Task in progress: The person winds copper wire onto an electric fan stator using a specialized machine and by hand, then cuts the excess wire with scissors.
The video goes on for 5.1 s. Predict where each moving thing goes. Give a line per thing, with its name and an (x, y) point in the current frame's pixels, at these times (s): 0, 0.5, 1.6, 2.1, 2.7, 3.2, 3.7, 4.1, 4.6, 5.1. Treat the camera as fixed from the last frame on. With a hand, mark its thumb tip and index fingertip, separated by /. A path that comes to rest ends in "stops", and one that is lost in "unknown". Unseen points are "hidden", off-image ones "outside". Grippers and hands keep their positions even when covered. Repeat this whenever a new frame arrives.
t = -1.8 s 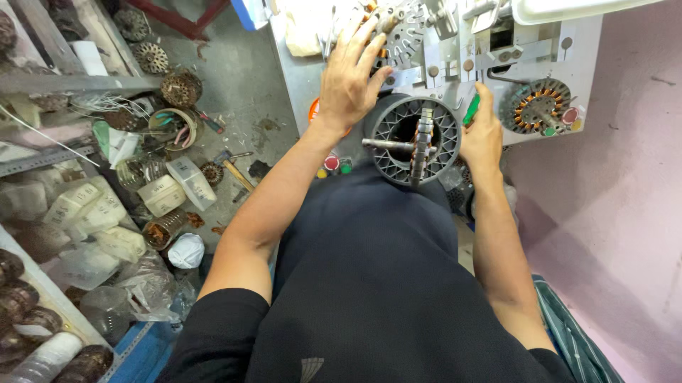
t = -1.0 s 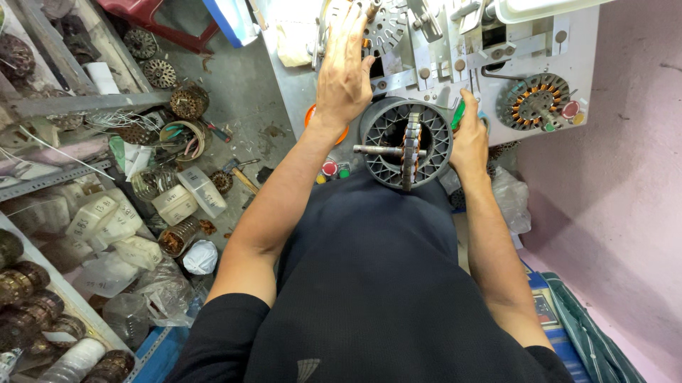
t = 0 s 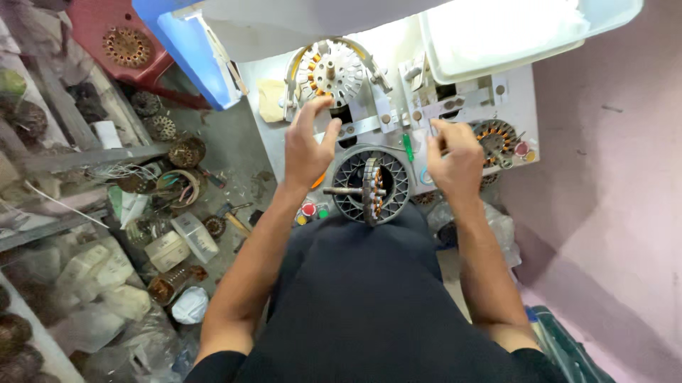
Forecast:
copper-wound stator with steel shaft: (372, 191) (373, 177) (373, 168) (373, 168) (373, 168) (369, 181) (355, 190) (348, 196) (321, 203) (281, 225)
small white insulation paper piece: hidden hidden (333, 212) (382, 218) (386, 214) (368, 188) (364, 191) (366, 186) (361, 182) hidden
left hand: (337, 121)/(329, 97) (353, 188)/(355, 165) (331, 221)/(334, 209) (372, 225)/(376, 215) (380, 220)/(377, 218) (363, 195)/(360, 182) (360, 192)/(359, 183) (356, 192)/(357, 182) (354, 190)/(353, 179) (348, 190)/(348, 178)
right hand: (432, 140)/(434, 122) (481, 9)/outside (344, 219)/(341, 213) (392, 223)/(393, 215) (392, 215)/(390, 202) (379, 193)/(378, 186) (371, 192)/(371, 186) (378, 188)/(375, 179) (370, 187)/(369, 180) (420, 132)/(421, 131)

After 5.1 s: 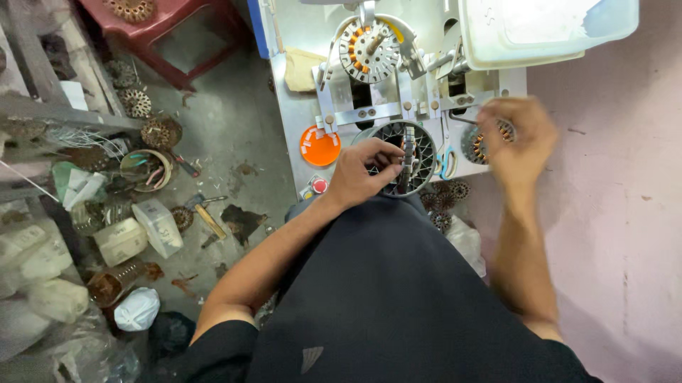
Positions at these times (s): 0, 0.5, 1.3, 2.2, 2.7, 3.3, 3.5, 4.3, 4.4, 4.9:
copper-wound stator with steel shaft: (407, 159) (513, 130) (513, 130) (513, 130) (513, 130) (513, 130) (513, 130) (445, 149) (441, 148) (430, 145)
small white insulation paper piece: hidden hidden hidden (456, 171) (414, 158) (422, 159) (425, 166) (419, 145) (414, 148) (414, 155)
left hand: (396, 168)/(399, 155) (377, 161)/(380, 142) (417, 144)/(424, 128) (452, 177)/(463, 170) (405, 162)/(414, 149) (419, 161)/(417, 154) (420, 171)/(421, 161) (416, 194)/(423, 125) (418, 192)/(422, 126) (404, 176)/(397, 146)
right hand: (483, 114)/(485, 112) (519, 35)/outside (576, 17)/(586, 1) (462, 175)/(438, 153) (489, 138)/(481, 177) (427, 163)/(430, 157) (427, 170)/(432, 165) (424, 154)/(422, 144) (421, 156)/(421, 147) (419, 157)/(420, 150)

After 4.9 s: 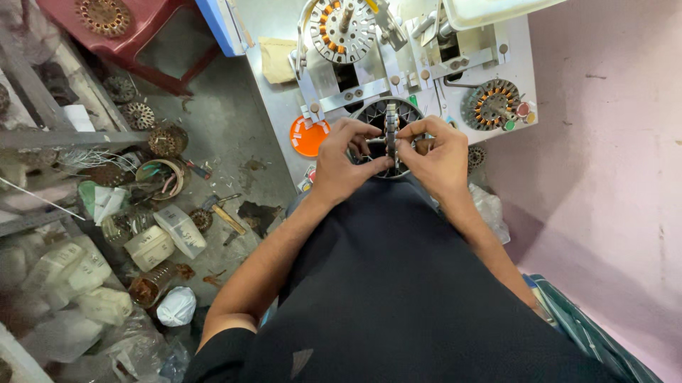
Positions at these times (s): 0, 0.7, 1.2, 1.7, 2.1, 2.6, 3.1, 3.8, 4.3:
small white insulation paper piece: hidden hidden hidden (399, 150) (396, 157) (402, 127) (399, 128) (397, 138) (401, 142)
left hand: (388, 162)/(376, 132) (384, 146)/(384, 135) (404, 176)/(403, 166) (386, 156)/(387, 146) (389, 161)/(389, 157) (406, 168)/(387, 100) (405, 171)/(393, 108) (404, 181)/(388, 120) (404, 183)/(394, 121)
right hand: (400, 140)/(401, 133) (400, 147)/(401, 132) (390, 195)/(393, 119) (407, 157)/(409, 147) (401, 161)/(404, 155) (408, 133)/(408, 118) (406, 132)/(405, 123) (405, 147)/(404, 132) (406, 144)/(406, 138)

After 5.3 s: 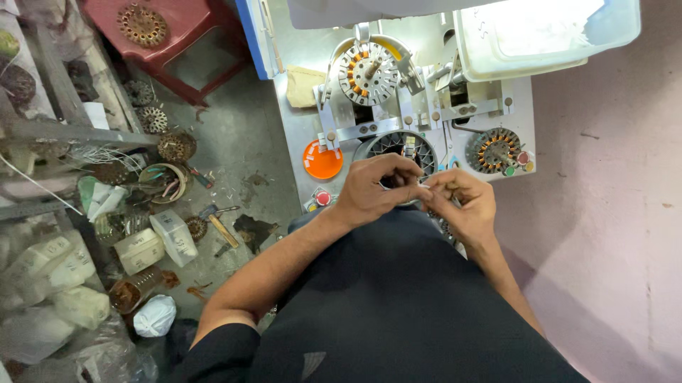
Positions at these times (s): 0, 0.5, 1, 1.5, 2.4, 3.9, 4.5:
partly wound white stator: (368, 74) (368, 74) (368, 74) (380, 71) (378, 65) (378, 75) (378, 75)
small white insulation paper piece: (423, 185) (424, 180) (420, 177) (443, 166) hidden (451, 200) (424, 193)
left hand: (425, 191)/(419, 173) (418, 185)/(417, 174) (411, 186)/(418, 176) (374, 113)/(382, 105) (368, 100)/(376, 98) (445, 200)/(448, 193) (420, 198)/(422, 191)
right hand: (427, 193)/(428, 183) (429, 187)/(434, 178) (426, 181)/(431, 165) (449, 167)/(447, 163) (445, 184)/(444, 187) (458, 206)/(457, 199) (427, 198)/(435, 181)

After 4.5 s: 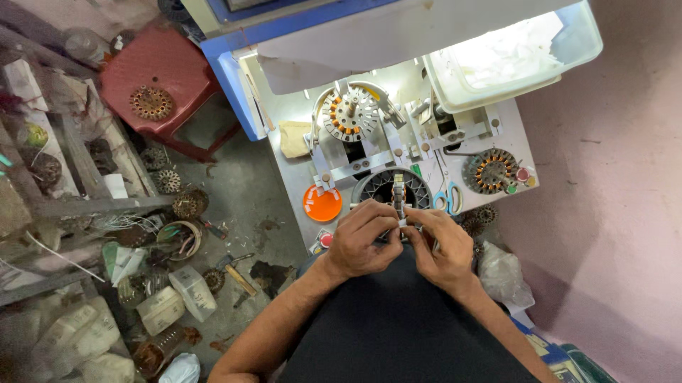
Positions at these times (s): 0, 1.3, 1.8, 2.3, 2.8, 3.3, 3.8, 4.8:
small white insulation paper piece: (402, 223) (402, 198) (397, 198) (396, 202) (399, 201) hidden hidden hidden
left hand: (398, 229)/(397, 223) (386, 203)/(385, 194) (388, 204)/(388, 195) (387, 204)/(387, 195) (389, 201)/(389, 193) (420, 248)/(418, 241) (409, 227)/(405, 213) (408, 226)/(407, 219)
right hand: (407, 227)/(410, 210) (409, 199)/(413, 193) (403, 203)/(405, 196) (405, 201)/(405, 194) (407, 202)/(409, 195) (446, 194)/(403, 197) (419, 232)/(419, 227) (421, 227)/(424, 221)

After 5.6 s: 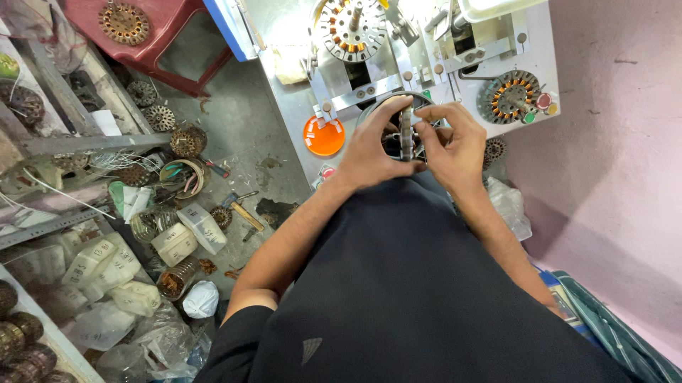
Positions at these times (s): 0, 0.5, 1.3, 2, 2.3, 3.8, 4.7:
copper-wound stator with steel shaft: (406, 133) (405, 127) (399, 135) (391, 134) (391, 134) (398, 125) (398, 125)
small white insulation paper piece: (416, 118) (412, 129) (406, 136) (404, 136) (403, 140) hidden hidden
small white insulation paper piece: hidden hidden hidden hidden hidden (452, 164) (415, 154)
left hand: (425, 168)/(411, 96) (414, 162)/(389, 118) (393, 141)/(390, 136) (390, 136)/(390, 134) (394, 141)/(392, 136) (413, 158)/(412, 143) (406, 151)/(406, 141)
right hand: (421, 122)/(420, 112) (419, 134)/(420, 127) (415, 140)/(413, 128) (417, 141)/(413, 132) (416, 137)/(416, 133) (482, 105)/(430, 114) (424, 150)/(429, 148)

